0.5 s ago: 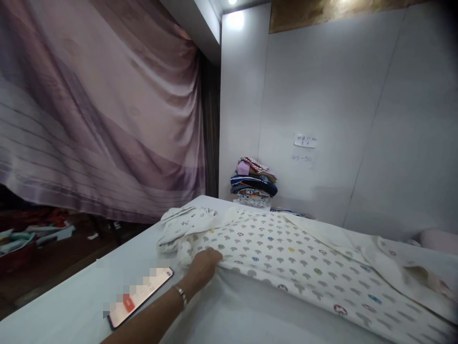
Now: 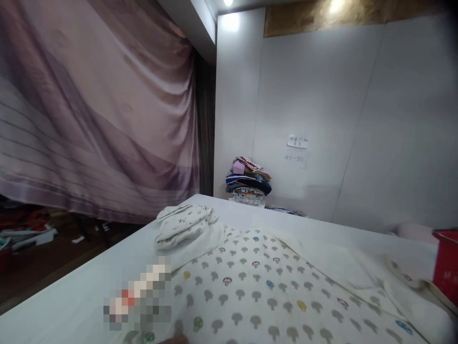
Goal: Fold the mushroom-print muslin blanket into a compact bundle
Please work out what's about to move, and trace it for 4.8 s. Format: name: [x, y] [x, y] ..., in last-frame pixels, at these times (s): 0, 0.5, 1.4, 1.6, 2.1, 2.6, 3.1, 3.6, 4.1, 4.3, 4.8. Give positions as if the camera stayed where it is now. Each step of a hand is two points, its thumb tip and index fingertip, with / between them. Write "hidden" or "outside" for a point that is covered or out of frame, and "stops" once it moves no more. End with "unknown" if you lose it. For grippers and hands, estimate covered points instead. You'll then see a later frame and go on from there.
mushroom-print muslin blanket: [287, 270] [279, 296] [284, 305] [287, 307] [314, 310] [311, 317] outside outside [315, 338] [308, 338] [306, 335]

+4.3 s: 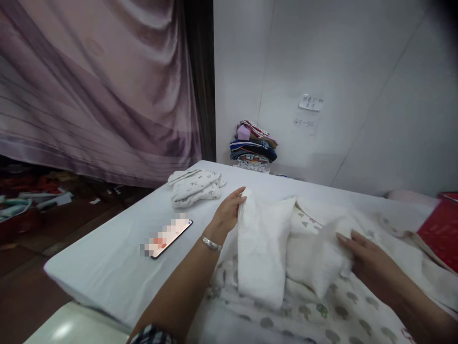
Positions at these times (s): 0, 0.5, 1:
left hand: [246, 199]/[245, 189] [236, 200]/[240, 191] [241, 203]/[241, 191]

